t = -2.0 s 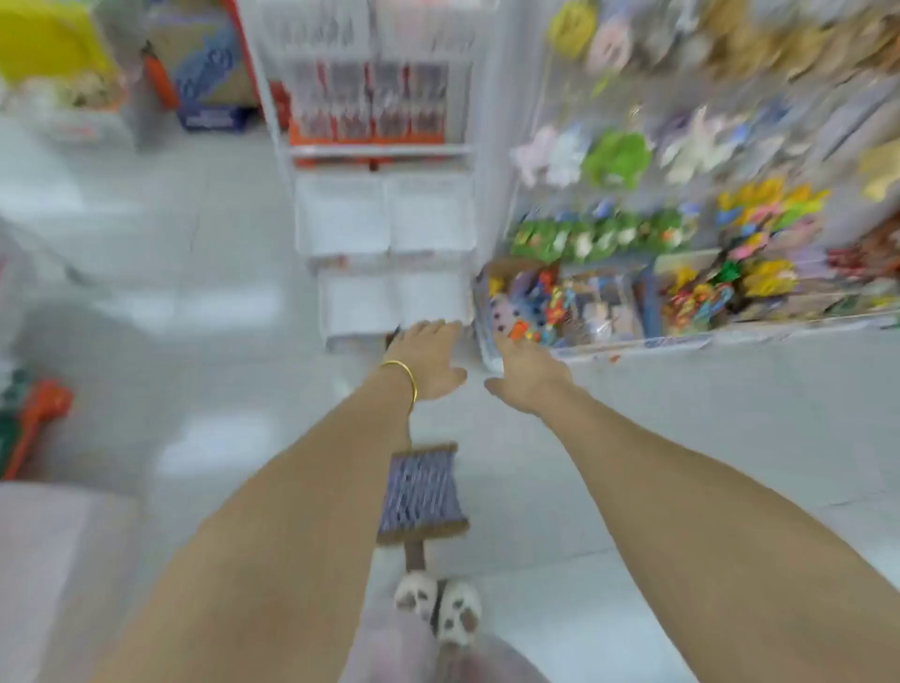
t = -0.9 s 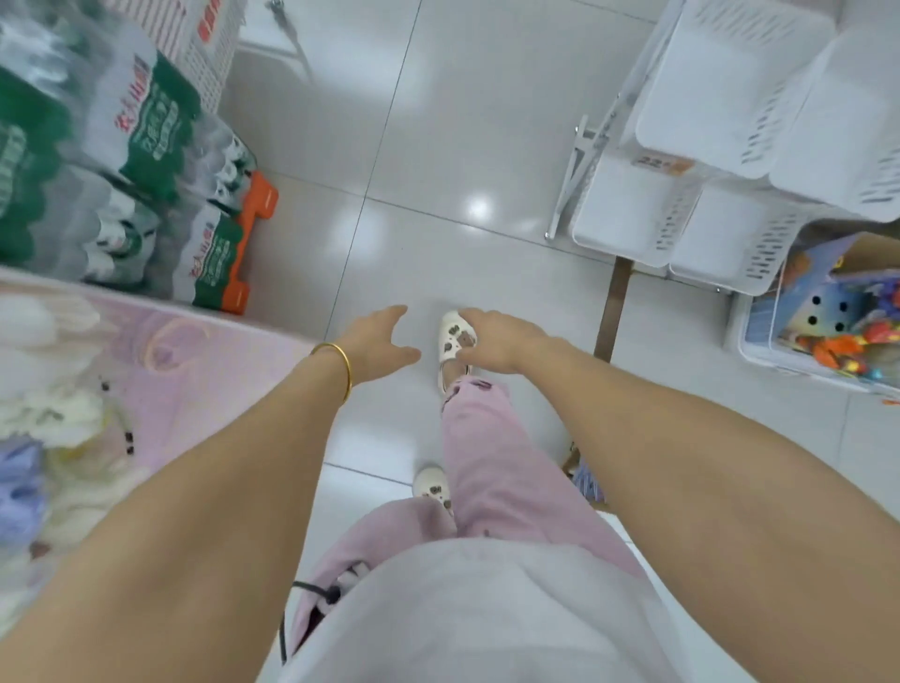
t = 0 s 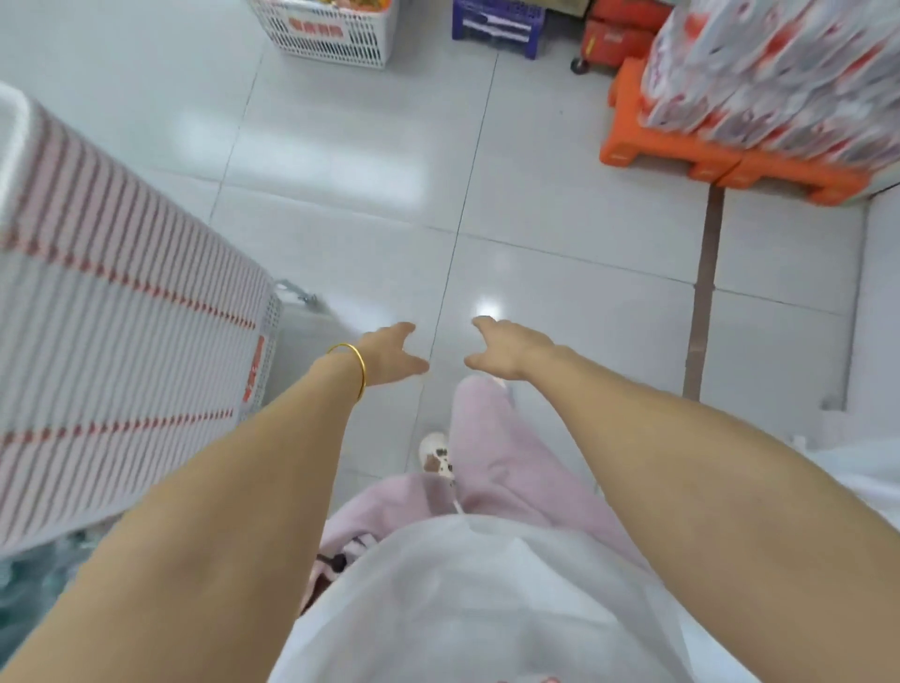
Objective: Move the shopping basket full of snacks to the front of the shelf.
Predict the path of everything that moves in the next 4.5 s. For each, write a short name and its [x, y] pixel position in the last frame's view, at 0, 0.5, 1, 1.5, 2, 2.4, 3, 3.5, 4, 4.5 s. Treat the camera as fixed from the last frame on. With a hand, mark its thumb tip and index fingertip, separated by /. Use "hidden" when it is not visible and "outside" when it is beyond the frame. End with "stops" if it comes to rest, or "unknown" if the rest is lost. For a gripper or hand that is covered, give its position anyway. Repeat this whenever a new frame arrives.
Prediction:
white shopping basket with orange handles: [326, 25] [326, 25] [326, 25] [326, 25] outside [334, 6] outside outside outside [349, 23]
left hand: [426, 362]/[410, 322] [332, 76]/[318, 67] outside outside outside outside outside outside outside outside
right hand: [469, 354]/[476, 322] [378, 62]/[387, 54] outside outside outside outside outside outside outside outside

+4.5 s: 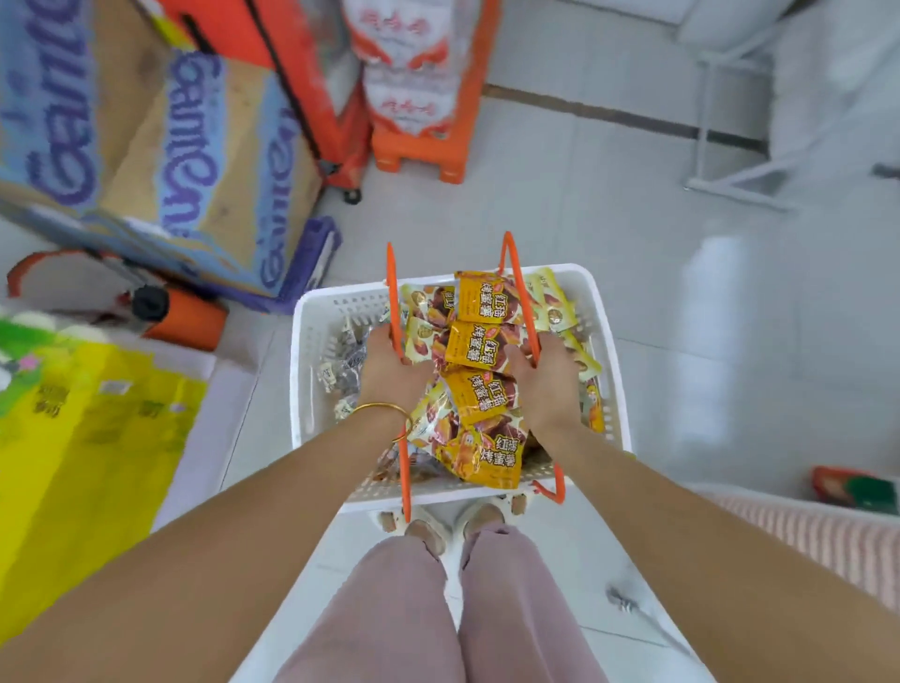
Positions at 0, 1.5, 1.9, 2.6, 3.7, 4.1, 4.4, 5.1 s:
white shopping basket with orange handles: [461, 387] outside outside outside outside outside outside outside
left hand: [429, 358]/[404, 335] outside outside outside outside outside outside outside
right hand: [511, 338]/[523, 352] outside outside outside outside outside outside outside

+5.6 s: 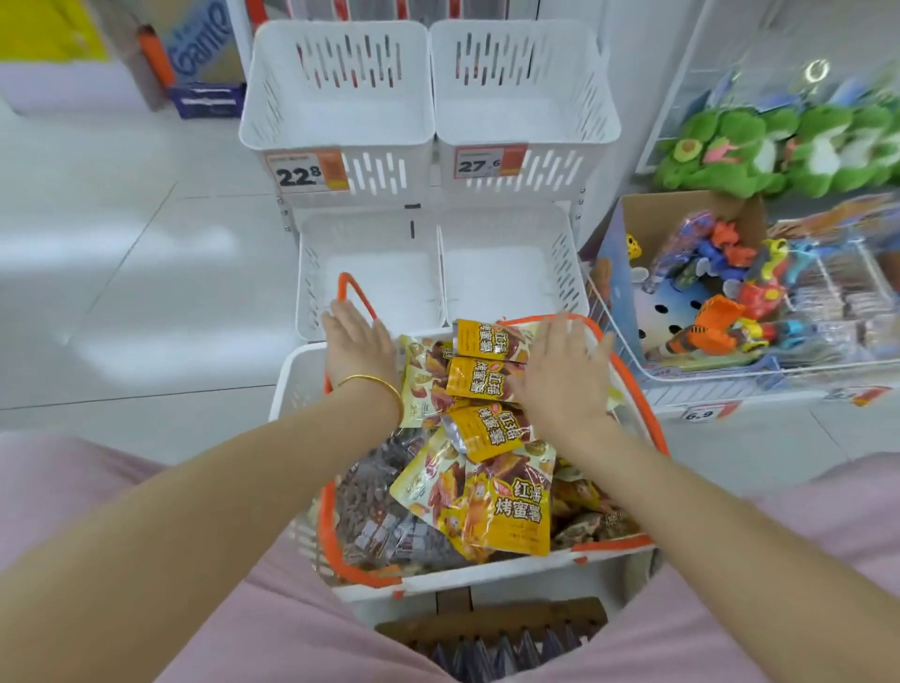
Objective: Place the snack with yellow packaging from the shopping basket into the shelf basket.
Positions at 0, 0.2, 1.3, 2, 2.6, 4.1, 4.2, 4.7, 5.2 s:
yellow snack pouch: [499, 341] [499, 341] [499, 341] [500, 352] [486, 354] [477, 267] [482, 258] [490, 268] [471, 317]
yellow snack pouch: [482, 379] [482, 379] [482, 379] [482, 379] [506, 408] [502, 243] [509, 234] [501, 247] [472, 304]
left hand: [384, 359]/[374, 305] [364, 378]/[334, 330] [427, 339]/[420, 319] [499, 336]/[481, 334] [486, 350]/[461, 318] [487, 280]/[455, 253] [490, 273]/[459, 241] [444, 297]/[436, 270] [448, 329]/[441, 314]
right hand: [510, 365]/[552, 311] [465, 381]/[497, 336] [483, 317]/[491, 314] [539, 347]/[565, 362] [513, 397]/[546, 358] [494, 260]/[500, 233] [496, 252]/[500, 222] [503, 265]/[509, 240] [490, 320]/[478, 302]

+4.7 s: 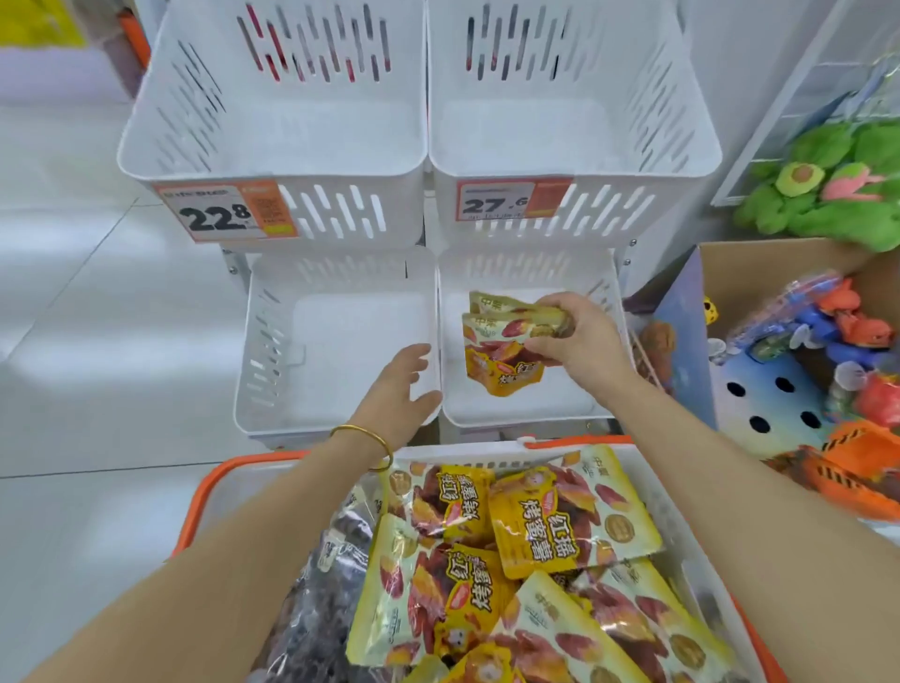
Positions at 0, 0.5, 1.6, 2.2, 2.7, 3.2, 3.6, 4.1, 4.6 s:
yellow snack pouch: [506, 352] [477, 400] [490, 406] stops
yellow snack pouch: [523, 321] [479, 382] [483, 388] stops
yellow snack pouch: [574, 511] [574, 511] [573, 508] [561, 477] [509, 478] [551, 395] [595, 354] [565, 315] [494, 337]
yellow snack pouch: [439, 500] [439, 500] [451, 498] [418, 406] [435, 386] [476, 373] [484, 356] [529, 304] [489, 331]
left hand: [437, 390]/[428, 345] [443, 436]/[434, 405] [413, 474]/[392, 434] [368, 363]/[367, 336] [455, 332]/[450, 343] [496, 278]/[492, 313] [492, 259]/[466, 295] [443, 308]/[450, 298] [446, 352]/[443, 304]
right hand: [525, 345]/[535, 311] [503, 404]/[488, 376] [582, 492]/[599, 477] [579, 412]/[584, 396] [499, 390]/[490, 368] [563, 334]/[548, 321] [603, 293]/[569, 280] [556, 287]/[580, 262] [509, 357]/[504, 333]

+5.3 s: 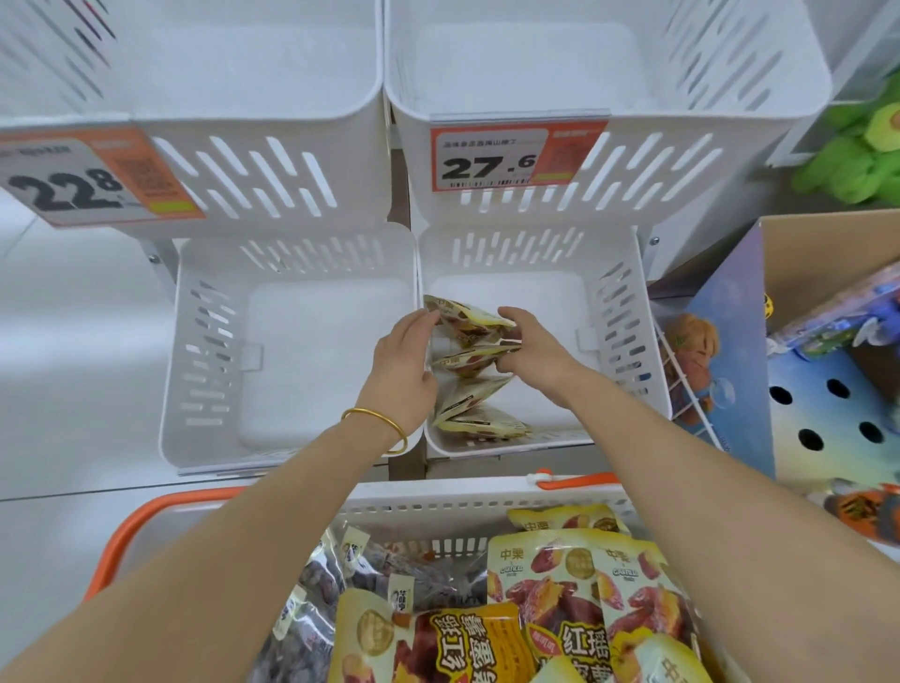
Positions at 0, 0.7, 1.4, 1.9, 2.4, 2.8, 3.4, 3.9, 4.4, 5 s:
yellow snack pouch: [475, 355] [471, 358] [474, 362] [492, 376] [492, 376] [492, 376] [558, 413] [554, 439] [553, 428] [553, 428]
yellow snack pouch: [468, 318] [470, 338] [463, 329] [471, 316] [472, 346] [476, 360] stops
yellow snack pouch: [433, 642] [433, 642] [433, 642] [433, 642] [433, 642] [433, 642] [433, 642] [433, 642] [411, 650] [406, 594]
yellow snack pouch: [548, 589] [548, 589] [548, 589] [548, 589] [548, 589] [548, 589] [548, 589] [548, 589] [575, 589] [578, 538]
left hand: [417, 371]/[433, 310] [447, 366]/[436, 324] [455, 397]/[432, 349] [442, 415]/[424, 377] [444, 407]/[422, 359] [445, 421]/[433, 365] [450, 413]/[449, 361] [446, 423]/[450, 375] [452, 627]/[441, 560] [380, 606]/[369, 543]
right hand: [501, 364]/[498, 309] [473, 355]/[467, 319] [525, 359]/[483, 305] [487, 330]/[493, 289] [516, 347]/[470, 332] [520, 366]/[485, 323] [571, 398]/[546, 392] [584, 419]/[544, 403] outside/[663, 656] [669, 529]/[688, 541]

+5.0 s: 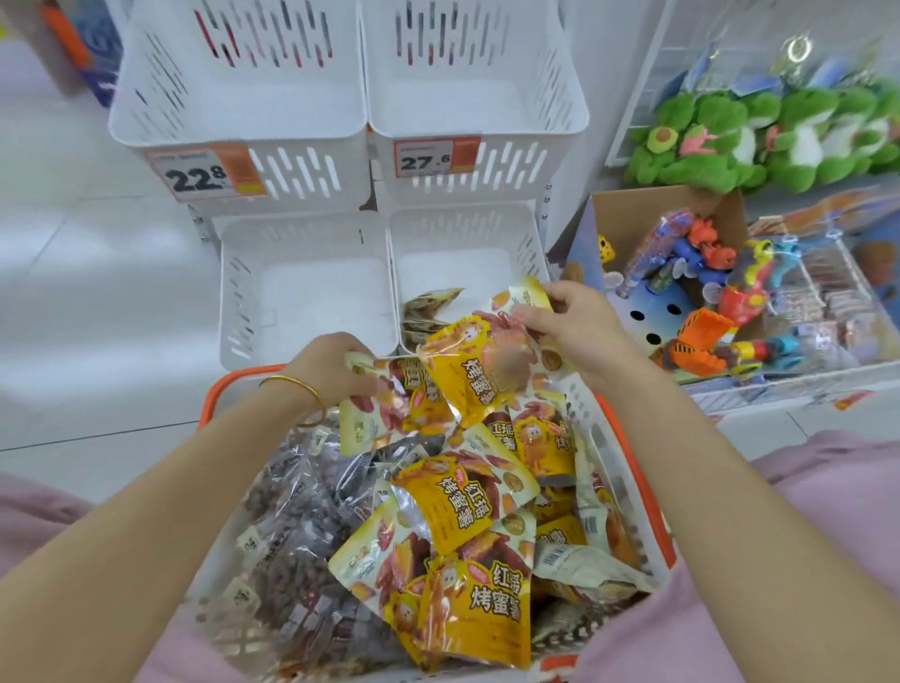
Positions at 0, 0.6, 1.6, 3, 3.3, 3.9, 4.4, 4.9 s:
yellow snack pouch: [394, 403] [382, 364] [450, 347] [461, 302] [467, 300] [475, 301] stops
yellow snack pouch: [485, 352] [473, 397] [472, 324] stops
yellow snack pouch: [464, 487] [464, 487] [464, 487] [464, 487] [464, 487] [464, 487] [451, 485] [397, 379]
yellow snack pouch: [539, 437] [539, 437] [539, 437] [539, 437] [539, 437] [536, 436] [524, 422] [509, 343]
left hand: [380, 385]/[372, 362] [371, 314]/[361, 305] [470, 355]/[440, 289] [413, 301]/[436, 277] [418, 305]/[438, 280] [465, 424]/[470, 412] [478, 494]/[457, 413] [405, 372]/[371, 358]
right hand: [510, 308]/[517, 311] [475, 349]/[481, 348] [469, 281]/[470, 224] [494, 320]/[472, 290] [485, 332]/[475, 283] [543, 395]/[549, 381] [516, 416]/[533, 416] [504, 345]/[504, 321]

